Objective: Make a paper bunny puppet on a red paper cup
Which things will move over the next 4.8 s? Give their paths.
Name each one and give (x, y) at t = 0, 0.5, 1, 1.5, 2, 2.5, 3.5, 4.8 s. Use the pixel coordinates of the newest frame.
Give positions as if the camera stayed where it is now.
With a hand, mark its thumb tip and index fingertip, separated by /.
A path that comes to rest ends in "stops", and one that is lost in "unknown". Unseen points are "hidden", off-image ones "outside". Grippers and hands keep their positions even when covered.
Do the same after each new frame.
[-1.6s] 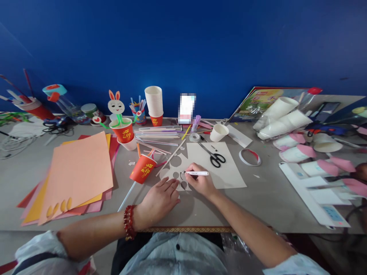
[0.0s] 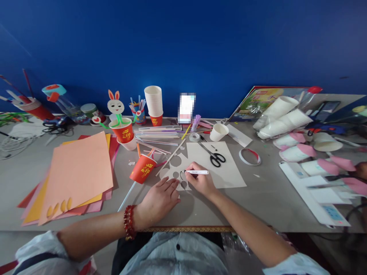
white marker with black tip: (197, 172) (197, 172) (198, 173) (198, 174) (201, 172) (204, 169) (201, 170) (201, 173)

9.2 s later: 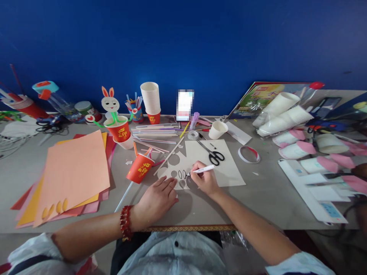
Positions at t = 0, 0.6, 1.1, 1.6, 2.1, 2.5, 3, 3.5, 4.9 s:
white marker with black tip: (202, 170) (204, 166) (202, 170) (211, 180) (205, 189) (227, 200) (186, 154) (175, 148) (175, 148)
black marker cap: hidden hidden hidden (180, 187) (183, 193) (196, 199) (185, 162) (179, 140) (179, 140)
left hand: (177, 197)/(173, 193) (177, 197)/(174, 193) (177, 197)/(174, 193) (179, 193)/(182, 188) (188, 199)/(182, 201) (201, 207)/(193, 206) (177, 190)/(182, 177) (177, 190)/(182, 180) (180, 186)/(181, 180)
right hand: (193, 172)/(195, 176) (193, 166)/(194, 170) (191, 169)/(191, 169) (199, 182)/(199, 184) (196, 194)/(196, 198) (212, 199)/(207, 204) (191, 150)/(183, 145) (195, 161)/(189, 152) (204, 172)/(203, 175)

